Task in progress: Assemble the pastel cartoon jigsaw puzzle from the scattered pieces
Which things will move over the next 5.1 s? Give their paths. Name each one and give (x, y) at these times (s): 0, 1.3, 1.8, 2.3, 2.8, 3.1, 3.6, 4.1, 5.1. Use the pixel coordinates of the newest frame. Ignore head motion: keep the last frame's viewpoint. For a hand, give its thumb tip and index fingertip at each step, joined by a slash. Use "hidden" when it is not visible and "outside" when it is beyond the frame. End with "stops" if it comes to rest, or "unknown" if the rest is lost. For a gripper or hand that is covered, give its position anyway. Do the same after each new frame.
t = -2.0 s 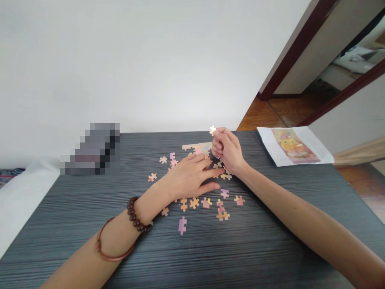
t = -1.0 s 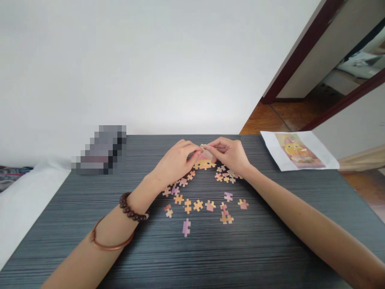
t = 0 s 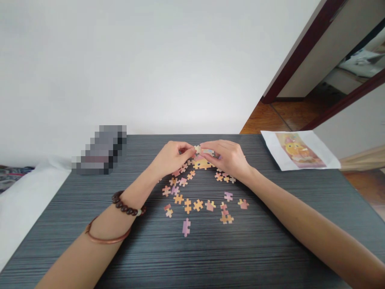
left hand: (195, 151)/(195, 158) (196, 160)/(196, 152) (197, 161)/(197, 153) (196, 161)/(196, 152) (197, 160)/(196, 156) (197, 161)/(195, 157) (197, 159)/(198, 153) (199, 163)/(198, 153) (168, 162)/(180, 158)
right hand: (203, 154)/(198, 151) (200, 154)/(197, 157) (200, 154)/(197, 157) (203, 154)/(197, 154) (206, 158)/(199, 159) (207, 154)/(200, 156) (210, 164)/(207, 151) (208, 161)/(208, 156) (227, 163)/(219, 160)

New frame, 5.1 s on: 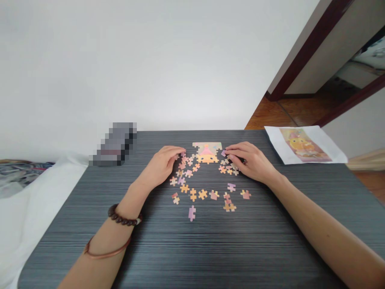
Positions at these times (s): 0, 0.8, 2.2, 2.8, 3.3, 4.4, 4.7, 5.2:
beige pastel puzzle piece: hidden (177, 157) (177, 157) (186, 155) (196, 150) (198, 152) stops
left hand: (175, 155)/(186, 152) (171, 153)/(182, 152) (178, 156)/(180, 154) (185, 154)/(185, 152) (192, 149)/(193, 149) (195, 152)/(196, 152) (195, 155)/(198, 157) (196, 156)/(196, 157)
right hand: (230, 156)/(222, 154) (229, 154)/(223, 155) (227, 155)/(222, 154) (228, 155)/(222, 155) (228, 154)/(222, 154) (223, 164)/(214, 156) stops

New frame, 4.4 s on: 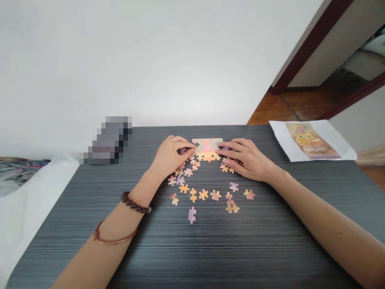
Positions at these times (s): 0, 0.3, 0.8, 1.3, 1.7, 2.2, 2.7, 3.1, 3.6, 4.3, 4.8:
left hand: (194, 149)/(196, 149) (194, 152)/(197, 154) (195, 153)/(196, 154) (196, 154)/(196, 156) (197, 153)/(197, 153) (196, 152)/(197, 144) (194, 151)/(194, 142) (194, 150)/(194, 141) (186, 142)/(189, 134) (188, 149)/(191, 141) (188, 150)/(191, 144)
right hand: (225, 162)/(215, 154) (225, 162)/(214, 154) (225, 162)/(215, 153) (225, 162)/(215, 153) (230, 156)/(217, 151) (234, 149)/(221, 148) (229, 152)/(218, 144) (230, 151)/(218, 145) (235, 147)/(230, 148) (228, 163)/(231, 161) (232, 160)/(226, 158)

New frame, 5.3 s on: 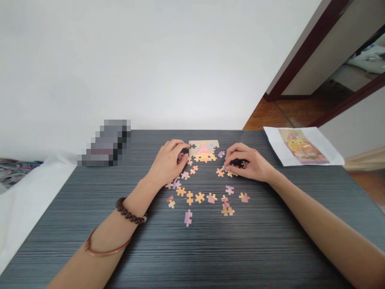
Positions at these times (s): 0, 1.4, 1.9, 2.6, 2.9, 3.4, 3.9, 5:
tan puzzle piece: (227, 167) (231, 171) (231, 171) (232, 167) (234, 175) stops
left hand: (185, 154)/(189, 149) (189, 157)/(194, 157) (190, 157)/(195, 157) (197, 166)/(202, 162) (197, 164)/(201, 162) stops
right hand: (225, 167)/(225, 167) (227, 159)/(225, 160) (235, 163)/(225, 163) (228, 161)/(231, 163) (226, 164)/(227, 165) (237, 162)/(227, 163) (227, 159)/(228, 157) (228, 163)/(224, 161)

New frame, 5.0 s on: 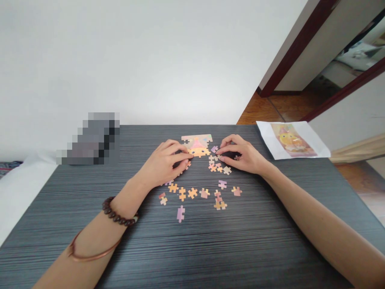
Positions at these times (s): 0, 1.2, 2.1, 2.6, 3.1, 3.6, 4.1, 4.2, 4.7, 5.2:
gray-green puzzle piece: (214, 158) (202, 166) (198, 159) (188, 145) (185, 143) stops
left hand: (188, 159)/(194, 158) (201, 170)/(198, 163) (194, 160)/(197, 160) (187, 146)/(190, 147) (183, 141)/(185, 141) (183, 142)/(186, 143) (183, 143)/(186, 145) (182, 143)/(186, 146) (182, 145)/(185, 147) (185, 148)/(186, 144)
right hand: (221, 158)/(217, 156) (209, 167)/(202, 169) (208, 164)/(201, 160) (207, 152)/(202, 150) (213, 143)/(204, 144) (214, 139)/(204, 144) (211, 142)/(204, 146) (211, 142)/(204, 146) (210, 143)/(204, 147) (209, 145)/(204, 147)

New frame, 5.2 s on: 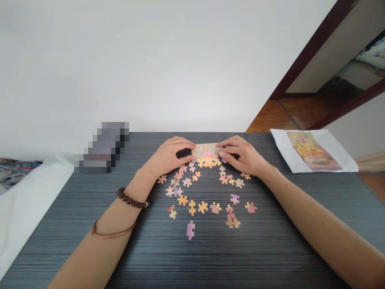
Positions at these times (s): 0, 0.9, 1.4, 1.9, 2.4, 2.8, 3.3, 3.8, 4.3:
right hand: (221, 155)/(215, 156) (228, 147)/(220, 149) (238, 137)/(230, 140) (229, 151)/(224, 150) (224, 158)/(224, 158) stops

